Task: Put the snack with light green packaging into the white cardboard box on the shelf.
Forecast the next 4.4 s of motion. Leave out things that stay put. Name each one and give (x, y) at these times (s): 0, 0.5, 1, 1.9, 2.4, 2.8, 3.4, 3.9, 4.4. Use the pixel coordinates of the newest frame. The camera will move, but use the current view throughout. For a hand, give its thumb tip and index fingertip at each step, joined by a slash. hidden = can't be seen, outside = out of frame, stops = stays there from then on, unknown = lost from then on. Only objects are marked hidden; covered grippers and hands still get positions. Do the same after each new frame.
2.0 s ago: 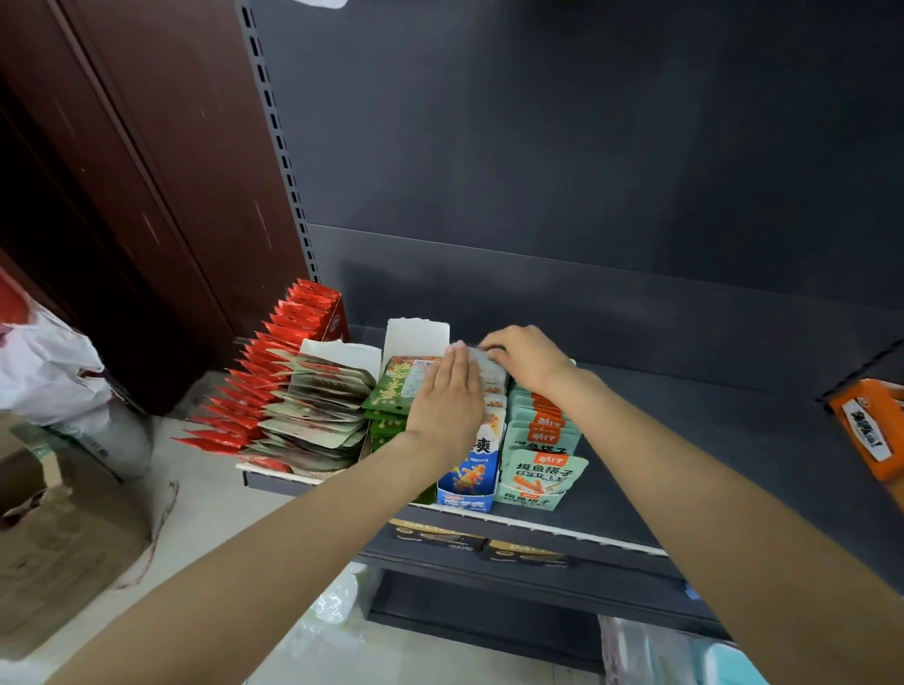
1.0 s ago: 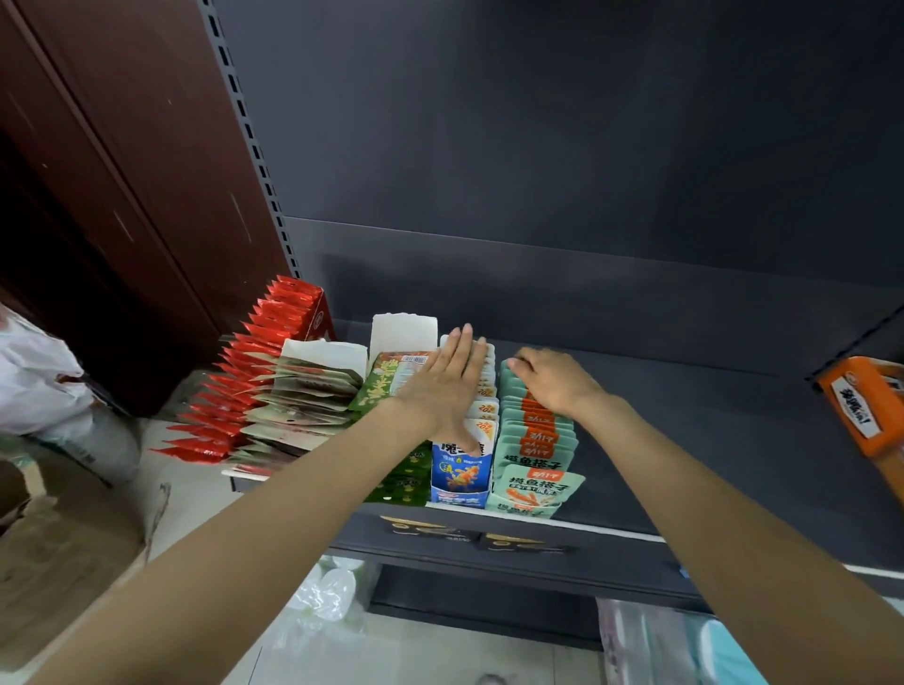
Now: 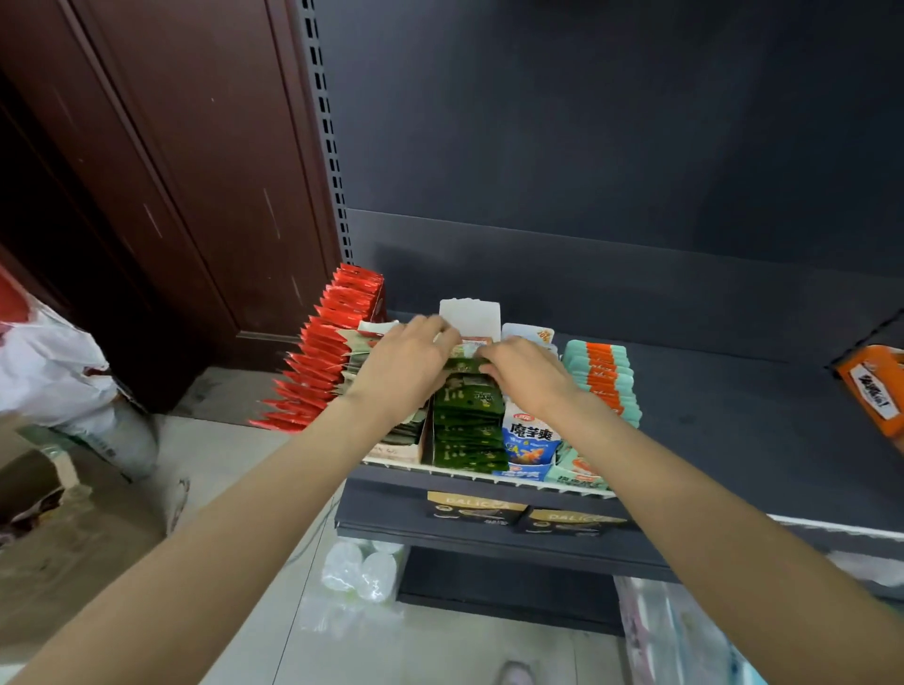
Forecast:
bunch of dark green snack packets: (469, 407) (472, 399) (467, 397) (471, 389) (472, 375) (471, 392) (470, 386) (478, 385) (469, 400)
left hand: (443, 366)/(450, 339) (451, 395)/(456, 382) (441, 343)/(467, 315) (442, 346)/(465, 330) (450, 399)/(463, 396) (437, 380)/(449, 369) (463, 417)/(466, 407) (505, 437)/(487, 382) (451, 395)/(466, 362)
right hand: (481, 360)/(475, 355) (486, 346)/(488, 357) (477, 346)/(471, 329) (483, 350)/(470, 332) (484, 347)/(488, 350) (485, 353)/(478, 353) (485, 363)/(486, 358) (466, 367)/(460, 362) (458, 370)/(457, 363)

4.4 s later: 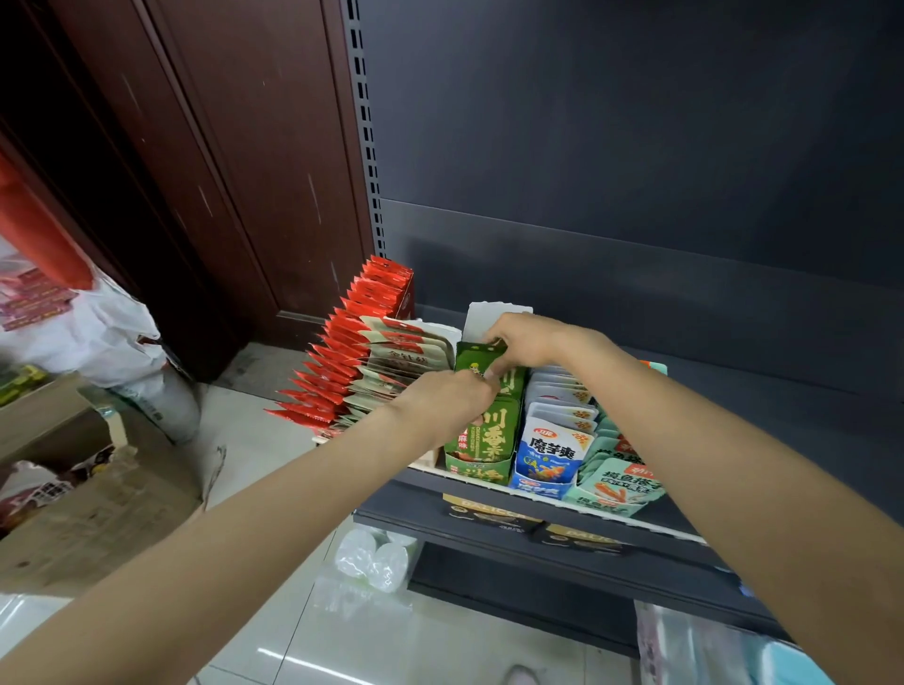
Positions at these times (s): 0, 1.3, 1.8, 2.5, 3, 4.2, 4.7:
bunch of dark green snack packets: (489, 410) (504, 397) (501, 399) (494, 399) stops
bunch of pale green snack packets with red labels: (398, 367) (398, 367) (398, 367) (398, 367) (410, 383) (400, 389) (402, 389)
left hand: (470, 403)/(490, 369) (492, 399)/(490, 330) (505, 395)/(506, 310) (523, 350)/(523, 309) (408, 332)/(413, 302) (371, 407)/(391, 383) (380, 409)/(399, 386)
right hand: (481, 377)/(480, 369) (500, 307)/(484, 293) (526, 303)/(513, 310) (538, 333)/(529, 300) (419, 368)/(421, 309) (417, 368)/(426, 356) (416, 366)/(416, 359)

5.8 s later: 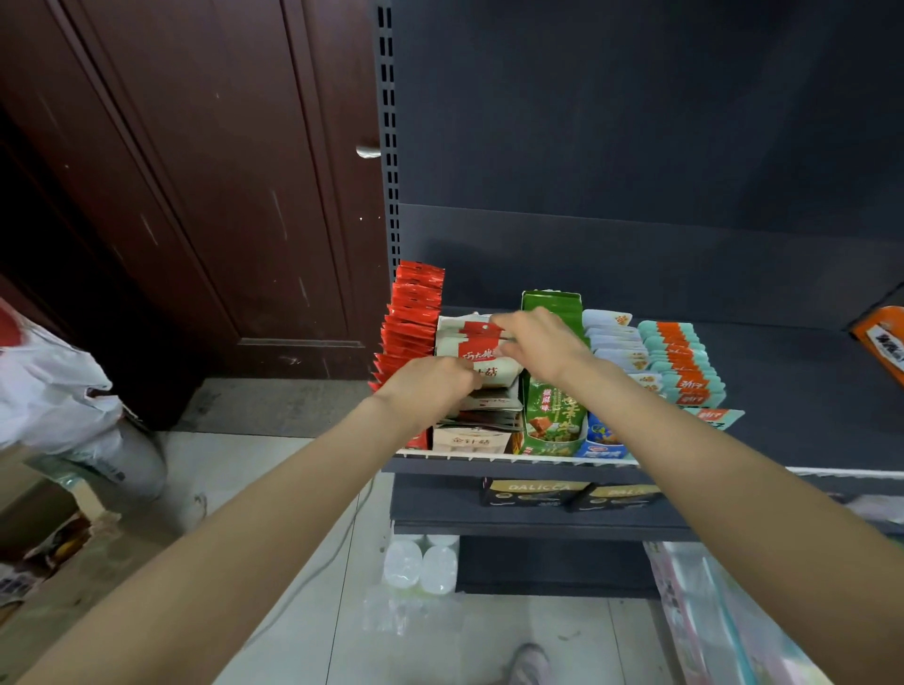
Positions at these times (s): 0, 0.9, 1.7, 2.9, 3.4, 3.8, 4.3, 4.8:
left hand: (458, 394)/(478, 379) (454, 369)/(476, 340) (459, 379)/(441, 286) (468, 382)/(472, 306) (444, 369)/(467, 302) (457, 363)/(475, 300) (447, 370)/(470, 308) (462, 378)/(443, 304)
right hand: (499, 344)/(505, 344) (507, 373)/(487, 342) (485, 388)/(498, 295) (495, 327)/(484, 337) (496, 339)/(477, 316) (517, 333)/(485, 328) (510, 342)/(485, 331) (499, 380)/(494, 328)

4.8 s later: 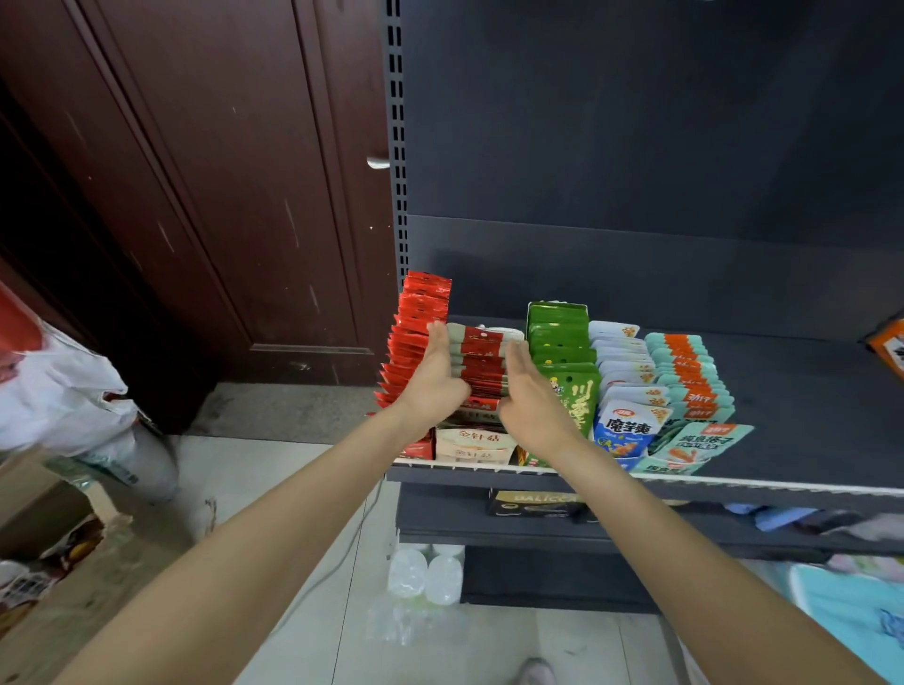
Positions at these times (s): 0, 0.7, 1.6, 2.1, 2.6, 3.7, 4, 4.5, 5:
left hand: (467, 389)/(449, 315) (486, 399)/(487, 355) (466, 408)/(475, 403) (467, 380)/(483, 369) (463, 404)/(483, 346) (453, 406)/(479, 389) (465, 409)/(484, 372) (479, 404)/(465, 339) (489, 408)/(469, 320)
right hand: (504, 392)/(499, 340) (496, 399)/(491, 351) (508, 445)/(506, 450) (518, 451)/(509, 454) (530, 409)/(541, 369) (506, 406)/(508, 403) (509, 411)/(502, 370) (492, 406)/(497, 345) (493, 415)/(502, 323)

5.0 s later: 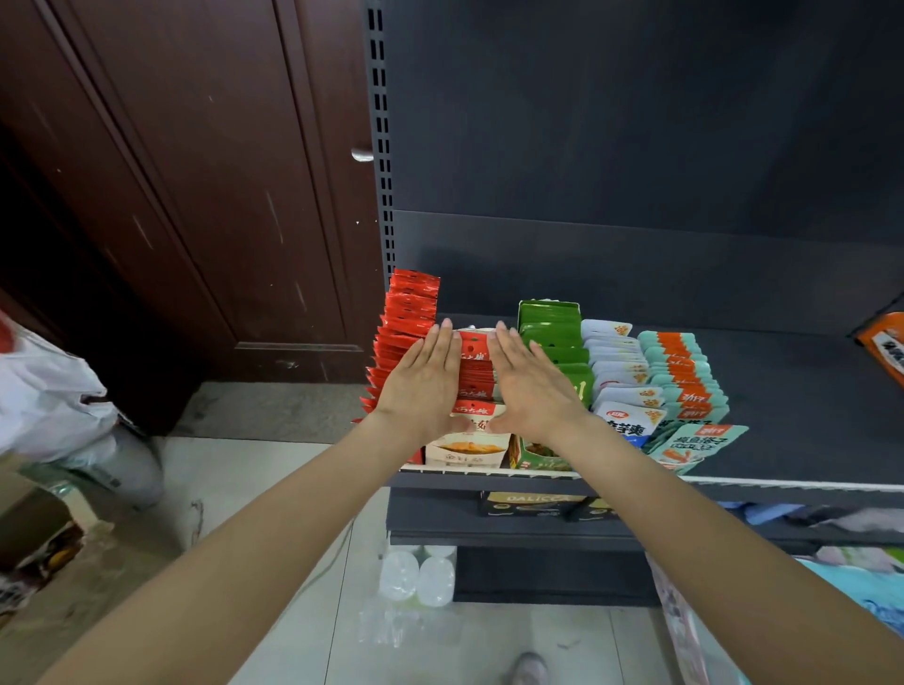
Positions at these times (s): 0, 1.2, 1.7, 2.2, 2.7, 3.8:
left hand: (479, 411)/(458, 320) (494, 399)/(476, 311) (489, 414)/(482, 327) (476, 421)/(441, 312) (474, 415)/(447, 318) (473, 395)/(460, 333)
right hand: (484, 418)/(492, 323) (478, 409)/(485, 314) (486, 404)/(484, 315) (474, 432)/(492, 314) (461, 376)/(487, 299) (474, 418)/(490, 331)

